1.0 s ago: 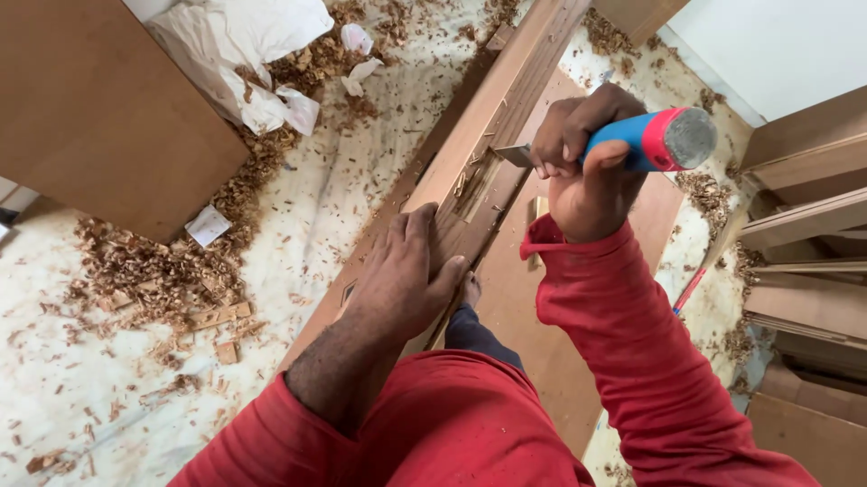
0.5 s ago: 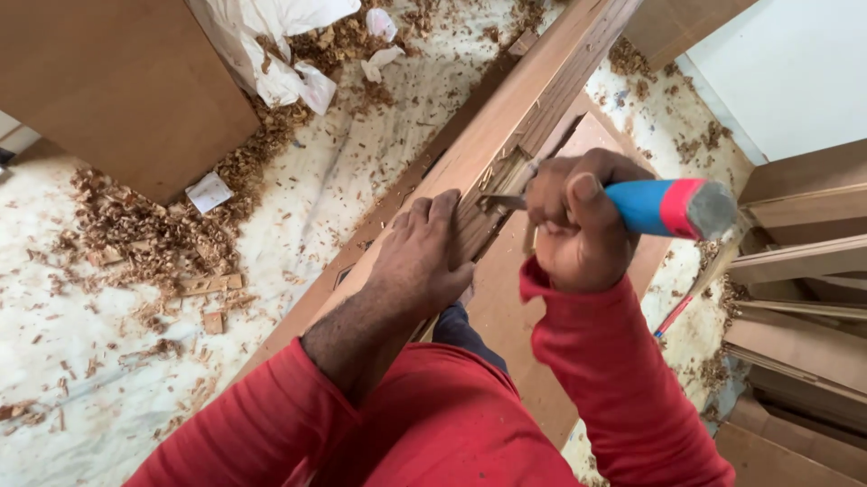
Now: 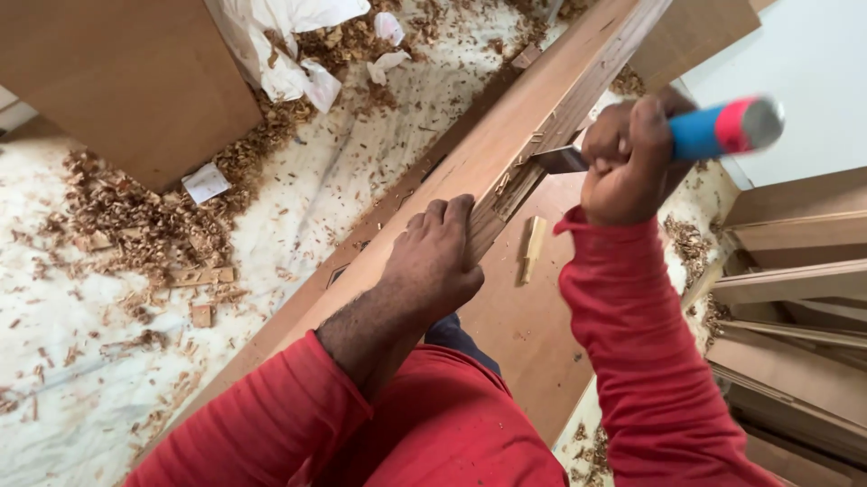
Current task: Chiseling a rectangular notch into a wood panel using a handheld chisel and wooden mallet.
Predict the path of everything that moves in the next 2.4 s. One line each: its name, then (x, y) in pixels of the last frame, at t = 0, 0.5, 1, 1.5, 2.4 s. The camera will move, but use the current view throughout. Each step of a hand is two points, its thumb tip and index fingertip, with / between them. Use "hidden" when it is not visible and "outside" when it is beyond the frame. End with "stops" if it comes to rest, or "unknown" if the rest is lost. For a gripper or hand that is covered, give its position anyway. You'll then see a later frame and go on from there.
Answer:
chisel with blue and red handle: (667, 139) (654, 112) (629, 212) (593, 120) (551, 321)
left hand: (468, 268)/(463, 197) (472, 270)/(462, 197) (475, 269)/(466, 189) (470, 270)/(461, 192) (554, 221)/(550, 132)
right hand: (641, 105)/(641, 115) (625, 98)/(628, 109) (602, 168)/(593, 202) (620, 68)/(602, 106) (530, 323)/(526, 330)

